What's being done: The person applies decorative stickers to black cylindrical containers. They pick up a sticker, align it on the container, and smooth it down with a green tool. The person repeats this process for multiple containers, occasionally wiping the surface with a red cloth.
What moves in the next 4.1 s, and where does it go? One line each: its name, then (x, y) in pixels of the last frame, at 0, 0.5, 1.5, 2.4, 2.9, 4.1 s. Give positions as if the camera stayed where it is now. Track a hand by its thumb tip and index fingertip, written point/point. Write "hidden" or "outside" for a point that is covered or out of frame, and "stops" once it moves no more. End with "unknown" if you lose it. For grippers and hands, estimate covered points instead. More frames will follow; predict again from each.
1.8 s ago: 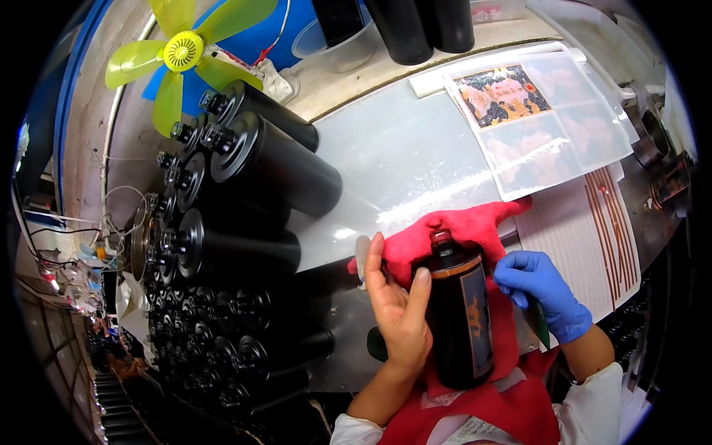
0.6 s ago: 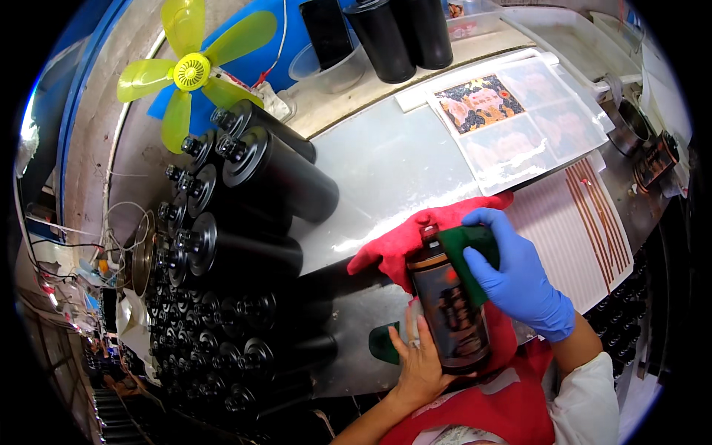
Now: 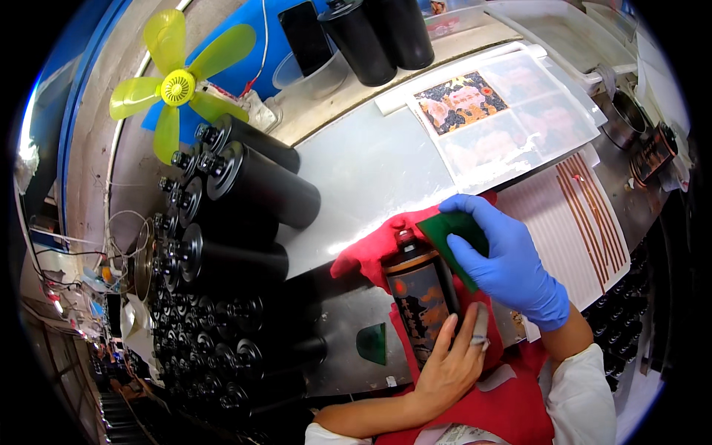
green scraper card: (451, 241) (455, 261) (439, 264) (542, 343) (576, 371) (592, 344)
thin gold sticker strip: (583, 231) (583, 231) (583, 231) (583, 231) (575, 285) (504, 349)
left hand: (477, 355)/(477, 340) (431, 368)/(417, 348) (462, 368)/(435, 335) (425, 361)/(385, 322) (453, 380)/(400, 333) (415, 368)/(426, 368)
right hand: (455, 242)/(449, 213) (457, 250)/(459, 226) (440, 259)/(441, 231) (599, 290)/(592, 291) (583, 329)/(583, 323) (588, 301)/(582, 308)

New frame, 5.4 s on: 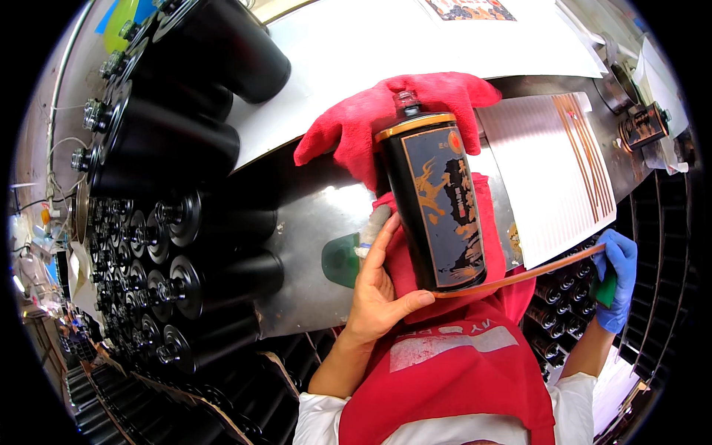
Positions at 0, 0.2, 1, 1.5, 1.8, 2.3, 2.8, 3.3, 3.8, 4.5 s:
green scraper card: (606, 288) (601, 278) (581, 262) (563, 258) (556, 268) (543, 275) (525, 305) (528, 307) (511, 314) (507, 309)
thin gold sticker strip: (517, 277) (513, 275) (504, 269) (484, 269) (476, 274) (468, 273) (446, 295) (455, 292) (443, 297) (450, 290)
left hand: (434, 299)/(397, 218) (426, 292)/(392, 217) (439, 297)/(394, 216) (474, 316)/(432, 233) (435, 275)/(387, 222) (456, 267)/(474, 226) (431, 292)/(379, 241) (453, 283)/(446, 227) (443, 282)/(400, 234) (451, 289)/(383, 215)
right hand: (607, 240)/(599, 251) (601, 230)/(594, 241) (571, 221)/(565, 227) (550, 220)/(550, 220) (540, 231)/(540, 231) (524, 240)/(522, 241) (492, 276)/(494, 275) (494, 278)/(495, 278) (475, 288)/(482, 282) (476, 272)/(478, 271)

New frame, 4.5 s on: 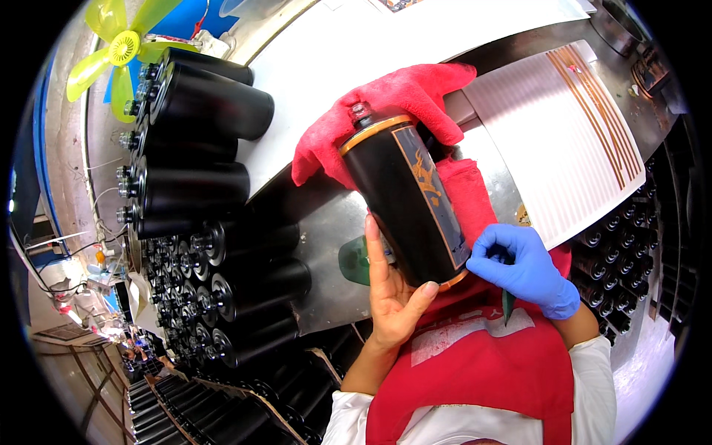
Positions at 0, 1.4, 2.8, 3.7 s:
green scraper card: (507, 300) (503, 304) (490, 284) (505, 280)
thin gold sticker strip: (452, 281) (454, 278) (432, 290) (443, 285)
left hand: (436, 283)/(368, 219) (449, 274)/(368, 210) (440, 283)/(385, 230) (436, 277)/(373, 224)
right hand: (470, 264)/(474, 262) (467, 269)/(474, 260) (486, 282)/(490, 251) (500, 281)/(500, 253)

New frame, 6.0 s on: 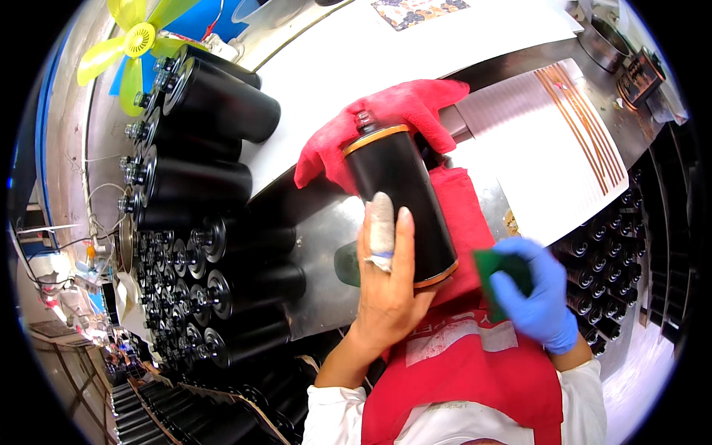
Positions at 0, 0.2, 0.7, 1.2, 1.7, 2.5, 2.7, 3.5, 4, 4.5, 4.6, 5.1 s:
black bottle with label and gold trim: (400, 206) (402, 204) (402, 205) (404, 208) (412, 203) (517, 84) outside (671, 146) (659, 117) (661, 131) (662, 126) (664, 125)
green scraper card: (501, 280) (473, 290) (489, 277) (484, 280) (446, 130) hidden hidden hidden (676, 120) hidden hidden hidden
thin gold sticker strip: (438, 277) (430, 280) (430, 277) (427, 276) (444, 268) (485, 85) (487, 24) (639, 167) (633, 135) (641, 151) stops
left hand: (445, 272)/(404, 211) (435, 266)/(394, 213) (417, 268)/(369, 225) (420, 268)/(373, 217) (429, 274)/(377, 225) (400, 257)/(352, 220) (379, 243)/(340, 210) (425, 156)/(428, 107) (411, 17)/outside outside outside outside
right hand: (497, 278)/(497, 245) (472, 285)/(471, 257) (483, 272)/(483, 247) (485, 274)/(485, 249) (396, 98)/(392, 98) outside unknown

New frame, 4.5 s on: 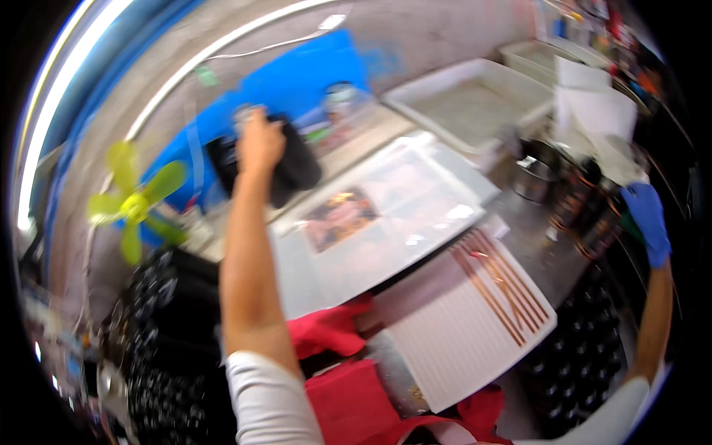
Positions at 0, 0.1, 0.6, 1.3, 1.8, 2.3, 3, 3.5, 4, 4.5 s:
green scraper card: (631, 225) (628, 221) (626, 230) (369, 264) (423, 283) (458, 301) (396, 418) (370, 412) (355, 395) (353, 391)
black cylindrical bottle: (294, 156) (291, 163) (283, 161) (338, 391) (333, 385) (335, 385) (302, 395) (310, 388) stops
ornate rectangular label sticker: (339, 218) (339, 218) (339, 218) (342, 219) (370, 250) (405, 254) (342, 403) (317, 415) (310, 397) (310, 394)
left hand: (266, 124)/(254, 110) (267, 126)/(255, 119) (256, 129)/(243, 138) (305, 346)/(301, 346) (298, 336)/(294, 330) (323, 404)/(302, 367) (317, 430)/(281, 380) (299, 403)/(297, 396) (287, 382)/(287, 377) (285, 377)/(284, 375)
right hand: (624, 190)/(629, 192) (620, 188)/(625, 191) (619, 194)/(622, 195) (348, 235)/(342, 224) (393, 254)/(385, 232) (445, 253)/(441, 254) (377, 399)/(367, 393) (335, 386)/(336, 377) (327, 366)/(330, 364) (326, 363)/(329, 361)

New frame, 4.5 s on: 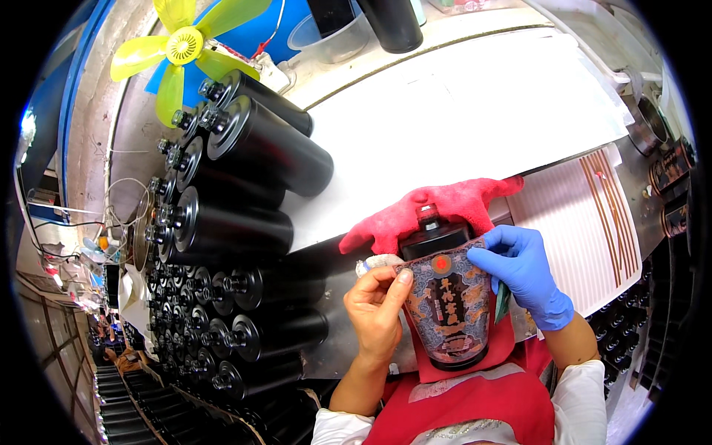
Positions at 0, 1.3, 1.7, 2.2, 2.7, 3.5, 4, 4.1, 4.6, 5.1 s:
green scraper card: (502, 300) (515, 361) (502, 366) (493, 367) (491, 363) (489, 371) (493, 364) (495, 363) (494, 359) (498, 340)
left hand: (406, 274)/(404, 269) (430, 347)/(425, 348) (419, 325)/(393, 286) (444, 317)/(415, 264) (464, 343)/(424, 269) (461, 344)/(426, 274) (436, 328)/(422, 269) (435, 327)/(423, 266) (435, 317)/(413, 254) (432, 304)/(402, 250)
right hand: (473, 256)/(472, 253) (486, 334)/(492, 332) (491, 325)/(496, 278) (469, 341)/(472, 280) (466, 345)/(466, 284) (465, 351)/(481, 270) (465, 344)/(482, 260) (468, 344)/(484, 259) (472, 337)/(489, 254) (466, 315)/(482, 228)

